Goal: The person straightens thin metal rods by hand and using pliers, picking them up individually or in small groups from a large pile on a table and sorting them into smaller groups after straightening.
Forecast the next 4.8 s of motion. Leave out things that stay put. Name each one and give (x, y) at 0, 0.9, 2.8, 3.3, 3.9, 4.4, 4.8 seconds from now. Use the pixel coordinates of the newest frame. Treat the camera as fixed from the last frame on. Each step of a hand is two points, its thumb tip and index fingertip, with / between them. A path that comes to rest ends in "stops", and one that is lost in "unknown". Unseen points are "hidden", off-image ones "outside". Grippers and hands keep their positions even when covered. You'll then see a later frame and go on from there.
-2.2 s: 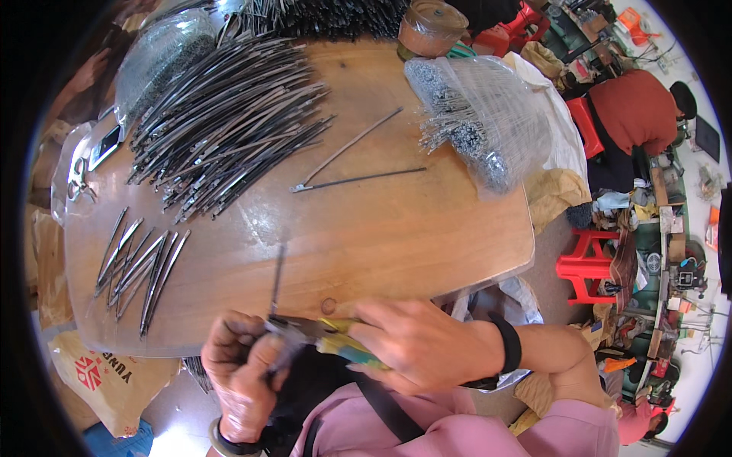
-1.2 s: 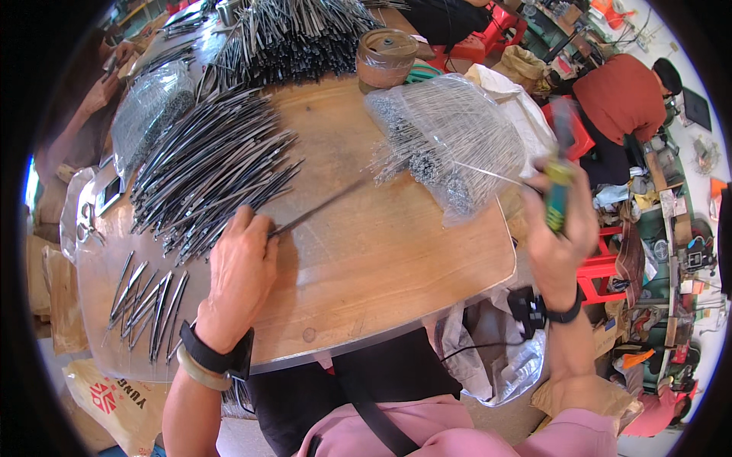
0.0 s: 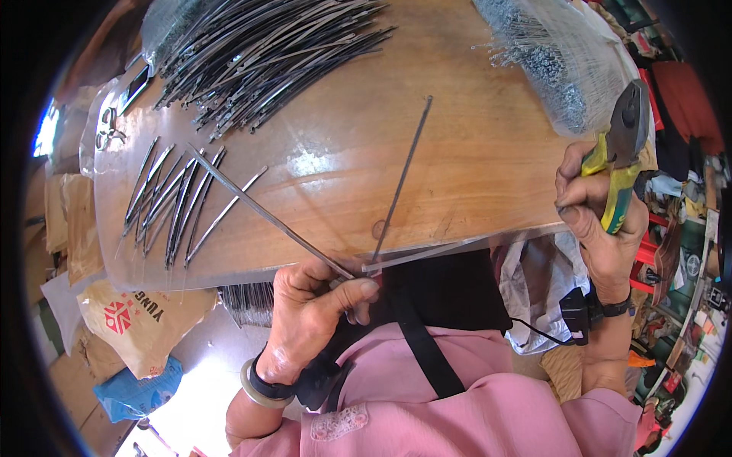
yellow-green pliers: (620, 158) (414, 254) (539, 54) (612, 86) (592, 173) (586, 137) (599, 145)
hinged metal rod: (349, 265) (400, 221) hidden hidden hidden hidden hidden
hinged metal rod: hidden hidden (309, 91) (312, 81) (343, 157) (326, 189) (345, 255)
thin silver wire: (463, 242) (384, 323) hidden hidden hidden hidden hidden
left hand: (370, 288)/(371, 274) (398, 288)/(410, 267) (285, 130)/(276, 130) (269, 139)/(268, 129) (322, 266)/(339, 256) (341, 285)/(366, 227) (381, 282)/(376, 281)
right hand: (553, 216)/(561, 198) (478, 273)/(467, 249) (560, 82)/(574, 61) (623, 132)/(634, 113) (604, 199)/(594, 185) (603, 177)/(585, 173) (556, 202)/(551, 184)

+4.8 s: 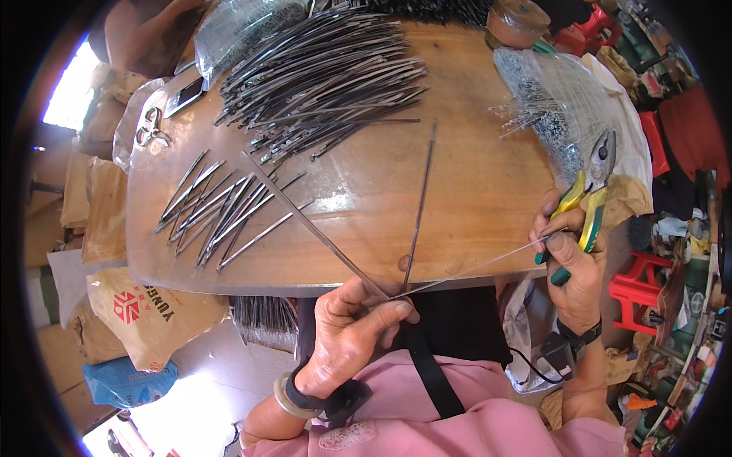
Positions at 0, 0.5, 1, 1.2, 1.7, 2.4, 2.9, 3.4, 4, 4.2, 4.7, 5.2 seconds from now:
yellow-green pliers: (587, 197) (423, 244) (419, 268) (413, 268) (469, 295) (391, 272) (514, 127) (608, 182) (584, 209) (611, 203) (498, 231) (465, 265)
hinged metal rod: (375, 280) (385, 268) (403, 247) (401, 242) (418, 276) (331, 259) (300, 206) hidden hidden hidden hidden hidden
hinged metal rod: hidden hidden hidden hidden hidden hidden hidden (344, 135) (357, 263) (374, 290) (391, 295) (390, 295)
thin silver wire: (475, 266) (420, 288) (382, 333) (371, 353) hidden hidden hidden hidden hidden hidden hidden hidden
thin silver wire: hidden hidden hidden hidden hidden hidden hidden (519, 198) (505, 266) (481, 278) (444, 295) (435, 302)
left hand: (404, 304)/(400, 303) (404, 320)/(407, 308) (413, 299)/(421, 291) (421, 291)/(425, 293) (407, 293)/(414, 289) (313, 279)/(315, 279) (285, 211)/(283, 197) (314, 157)/(318, 148) (382, 311)/(398, 271) (398, 318)/(398, 296) (410, 325)/(413, 316) (405, 330)/(407, 328)
right hand: (549, 244)/(547, 229) (471, 267)/(464, 244) (475, 290)/(456, 265) (469, 284)/(458, 265) (476, 332)/(472, 301) (431, 306)/(434, 274) (545, 146)/(545, 128) (580, 206)/(580, 194) (584, 248)/(581, 233) (576, 253)/(575, 236) (474, 286)/(478, 274) (480, 296)/(478, 275)

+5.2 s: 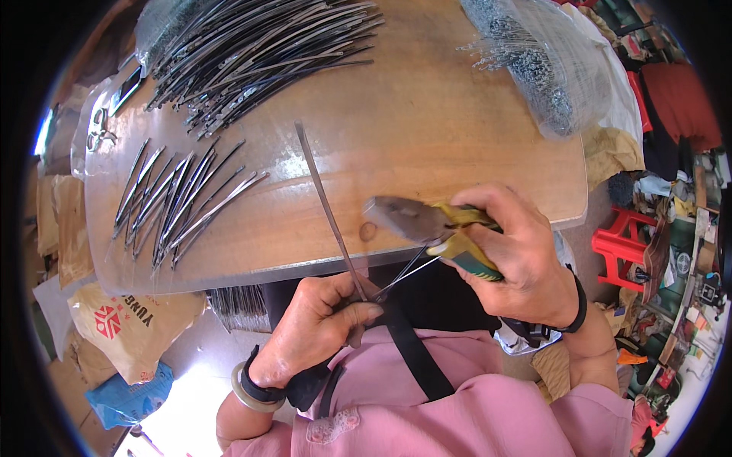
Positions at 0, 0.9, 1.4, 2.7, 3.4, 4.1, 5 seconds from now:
yellow-green pliers: (440, 230) (419, 271) (452, 272) (572, 31) (627, 79) (623, 158) (424, 220)
hinged metal rod: (355, 272) (386, 225) (398, 255) (224, 177) hidden hidden hidden
hinged metal rod: hidden hidden hidden hidden (239, 113) (344, 190) (410, 237)
thin silver wire: hidden hidden hidden hidden hidden (484, 240) (420, 267)
left hand: (378, 309)/(380, 307) (407, 282)/(415, 291) (389, 280)/(391, 279) (202, 161)/(207, 152) (172, 142)/(173, 131) (368, 299)/(377, 244) (396, 302)/(399, 295)
right hand: (461, 266)/(456, 242) (462, 266)/(457, 252) (456, 317)/(452, 275) (560, 59)/(576, 44) (611, 103)/(619, 93) (598, 212)/(584, 187) (476, 251)/(470, 222)

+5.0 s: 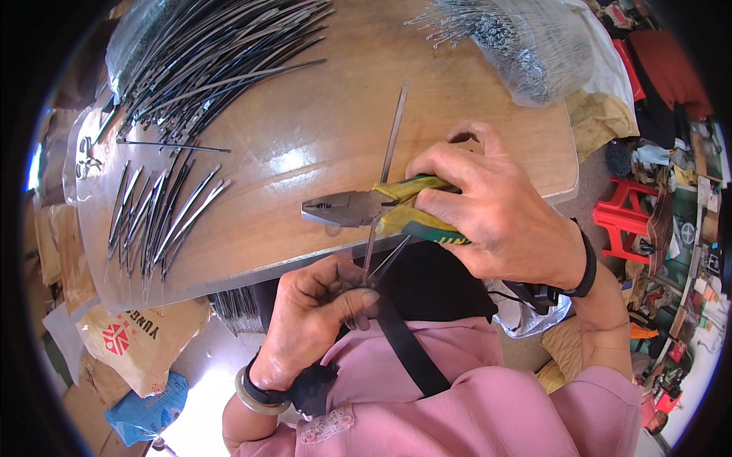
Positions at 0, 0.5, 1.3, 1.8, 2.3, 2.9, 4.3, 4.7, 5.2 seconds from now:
yellow-green pliers: (387, 209) (373, 275) (440, 267) (386, 249) (343, 236) (499, 30) (617, 120) (573, 116) (568, 140)
hinged metal rod: (375, 228) (357, 229) (384, 257) (337, 219) (219, 200) (149, 233) hidden hidden hidden
hinged metal rod: hidden hidden hidden hidden hidden hidden (201, 218) (238, 195) (178, 137)
thin silver wire: (389, 258) (349, 337) hidden hidden hidden hidden hidden hidden hidden
thin silver wire: hidden hidden hidden hidden hidden hidden (464, 230) (424, 216) (446, 212)
left hand: (370, 296)/(372, 289) (370, 292)/(377, 267) (375, 278)/(364, 270) (319, 251)/(308, 252) (248, 205)/(262, 197) (163, 258)/(160, 265) (304, 279)/(306, 230) (292, 262)/(293, 246) (276, 158)/(278, 107)
right hand: (448, 237)/(436, 206) (441, 276)/(429, 259) (456, 310)/(451, 274) (409, 296)/(410, 254) (354, 289)/(352, 263) (499, 75)/(493, 53) (604, 178)/(584, 157) (544, 173)/(534, 159) (543, 188)/(536, 177)

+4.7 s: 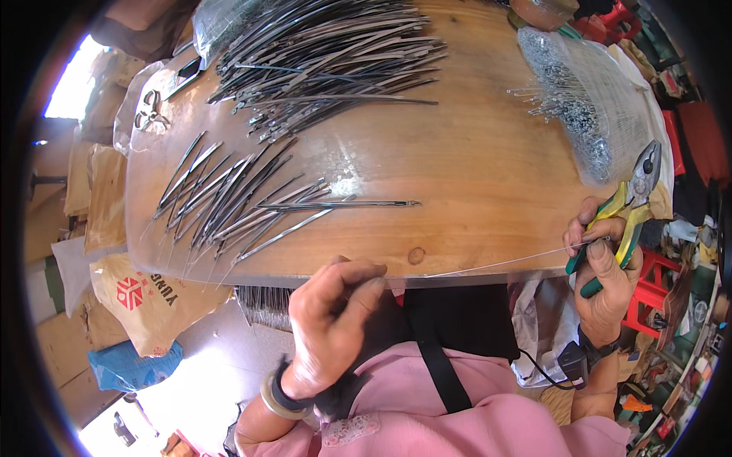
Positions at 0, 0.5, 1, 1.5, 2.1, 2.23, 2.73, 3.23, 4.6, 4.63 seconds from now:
yellow-green pliers: (626, 208) (617, 224) (605, 222) (613, 224) (629, 222) (600, 224) (438, 268) (427, 314) (414, 267) (447, 246)
hinged metal rod: (337, 205) (309, 134) (389, 235) (359, 177) (380, 292) (383, 294) (396, 287) (422, 279) (313, 272) (282, 310)
thin silver wire: (498, 264) (511, 263) (504, 274) (502, 295) (497, 290) (477, 299) (430, 308) (397, 376) hidden hidden
left hand: (376, 279)/(381, 265) (405, 189)/(428, 149) (338, 274)/(339, 269) (359, 275)/(372, 241) (405, 324)/(409, 305) (411, 327)/(416, 314) (410, 340)/(414, 332) (440, 332)/(443, 325) (302, 291)/(295, 292) (279, 290)/(272, 293)
right hand: (596, 249)/(589, 235) (591, 259)/(586, 249) (590, 258)/(582, 246) (595, 262)/(594, 245) (596, 274)/(591, 254) (555, 281)/(553, 264) (482, 293)/(474, 272) (486, 331)/(472, 310) (450, 302)/(449, 262) (471, 278)/(467, 237)

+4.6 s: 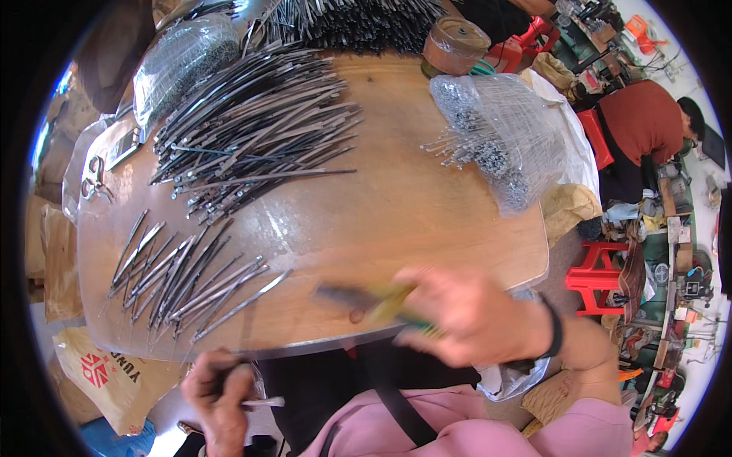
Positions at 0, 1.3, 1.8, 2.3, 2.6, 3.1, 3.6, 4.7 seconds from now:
yellow-green pliers: (380, 306) (608, 204) (533, 251) (549, 248) (422, 305) (406, 333) (438, 332) (384, 358)
hinged metal rod: hidden (251, 170) (351, 368) (352, 355) (361, 357) (378, 378) (361, 330) (345, 342)
thin silver wire: hidden hidden (454, 351) (438, 331) (410, 349) (371, 395) (382, 343) hidden
left hand: (239, 365)/(234, 369) (197, 257)/(197, 258) (353, 394)/(368, 367) (372, 373)/(372, 356) (379, 382)/(381, 368) (376, 376)/(390, 353) (373, 356)/(383, 356) (332, 356)/(332, 354)
right hand: (407, 329)/(397, 295) (589, 218)/(583, 210) (532, 289)/(522, 280) (502, 306)/(508, 284) (458, 320)/(458, 301) (454, 343)/(445, 326) (449, 335)/(451, 322) (416, 383)/(408, 351)

